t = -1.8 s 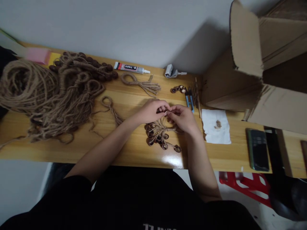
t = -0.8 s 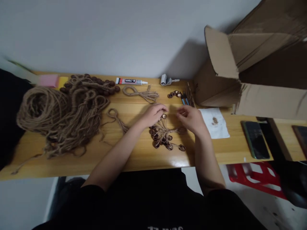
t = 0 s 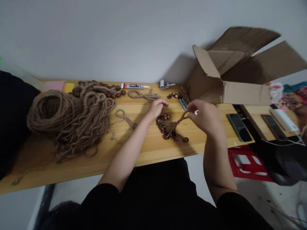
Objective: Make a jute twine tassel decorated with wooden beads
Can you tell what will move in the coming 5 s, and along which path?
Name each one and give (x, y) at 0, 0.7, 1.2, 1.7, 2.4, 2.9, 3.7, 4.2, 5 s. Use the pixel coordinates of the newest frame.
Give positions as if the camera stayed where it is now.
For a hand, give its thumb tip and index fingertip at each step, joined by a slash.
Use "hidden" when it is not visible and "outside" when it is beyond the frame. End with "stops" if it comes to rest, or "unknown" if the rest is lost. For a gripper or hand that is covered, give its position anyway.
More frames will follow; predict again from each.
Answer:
jute twine tassel with wooden beads: (172, 125) (167, 99) (167, 95) (164, 97) (164, 98) (165, 97) (165, 95) (164, 98) (164, 98)
left hand: (162, 107)/(168, 105) (157, 95)/(170, 99) (156, 95)/(167, 96) (157, 98)/(165, 99) stops
right hand: (191, 113)/(187, 111) (190, 72)/(180, 70) (181, 75)/(174, 78) (174, 78)/(169, 83) (176, 83)/(171, 87) (181, 77)/(175, 79) (184, 74)/(177, 73) (179, 78)/(174, 83) (176, 79)/(171, 84)

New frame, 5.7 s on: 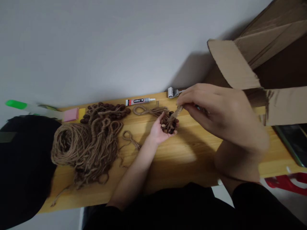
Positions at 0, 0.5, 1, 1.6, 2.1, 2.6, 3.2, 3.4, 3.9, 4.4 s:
right hand: (189, 105)/(178, 109) (183, 109)/(174, 114) unknown

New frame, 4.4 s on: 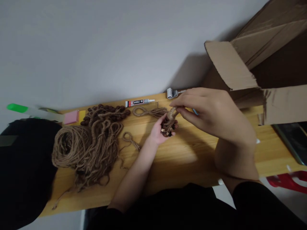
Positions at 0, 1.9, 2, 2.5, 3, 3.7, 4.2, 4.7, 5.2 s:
jute twine tassel with wooden beads: (169, 121) (170, 121) (170, 121) (174, 120) (171, 122) (171, 122) (172, 123) (174, 126) (175, 127)
left hand: (166, 115)/(172, 118) (166, 115)/(172, 116) (166, 115)/(173, 115) (168, 117)/(174, 116) (166, 118)/(174, 115) (161, 112)/(173, 116) (165, 113)/(174, 117) (170, 117)/(177, 120) (171, 118)/(178, 120)
right hand: (178, 108)/(172, 111) (179, 108)/(171, 110) (180, 107)/(171, 107) (189, 103)/(177, 96) (185, 106)/(173, 103) (184, 106)/(174, 105) (181, 108)/(171, 109) (179, 110)/(171, 112) (180, 112)/(175, 107)

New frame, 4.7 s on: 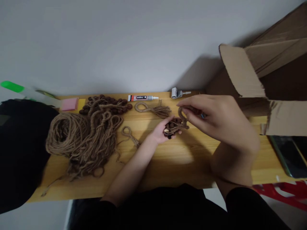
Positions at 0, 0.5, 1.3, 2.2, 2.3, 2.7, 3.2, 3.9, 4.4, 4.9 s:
jute twine tassel with wooden beads: (177, 126) (178, 127) (176, 125) (170, 126) (172, 125) (185, 124) (187, 123) (199, 142) (195, 143) (194, 147)
right hand: (187, 110)/(178, 112) (186, 113)/(181, 107) (187, 113)/(183, 103) (173, 123)/(173, 122) (176, 124)/(176, 124) (189, 122)/(186, 122) (198, 117)/(191, 117) (204, 136)/(198, 136) (200, 147)/(193, 139) (204, 141)/(192, 136)

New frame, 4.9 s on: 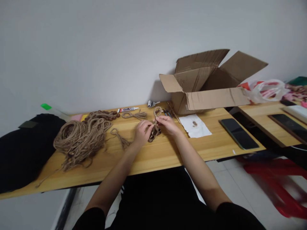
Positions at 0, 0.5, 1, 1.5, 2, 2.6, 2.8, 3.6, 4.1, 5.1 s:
jute twine tassel with wooden beads: (155, 128) (154, 127) (146, 126) (138, 122) (135, 129) (136, 131) (138, 131) (138, 132) (137, 133) (140, 127)
left hand: (153, 125)/(153, 128) (151, 124)/(152, 127) (145, 123)/(147, 125) (134, 126)/(139, 122) (135, 127)/(137, 128) (138, 130)/(140, 132) (138, 131)/(140, 133) (139, 132)/(140, 135) (138, 131)/(138, 134) (135, 125)/(136, 125)
right hand: (156, 118)/(154, 122) (154, 120)/(155, 125) (144, 122)/(147, 122) (134, 121)/(137, 122) (131, 125)/(136, 127) (132, 127)/(139, 130) (132, 126)/(138, 130) (138, 121)/(139, 130) (147, 114)/(135, 124) (147, 122)/(138, 122)

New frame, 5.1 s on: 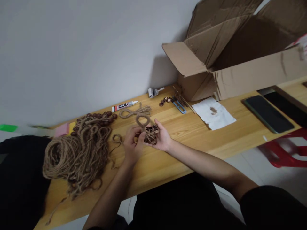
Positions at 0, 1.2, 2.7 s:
right hand: (154, 120)/(144, 125) (151, 122)/(140, 126) (146, 129)/(142, 127)

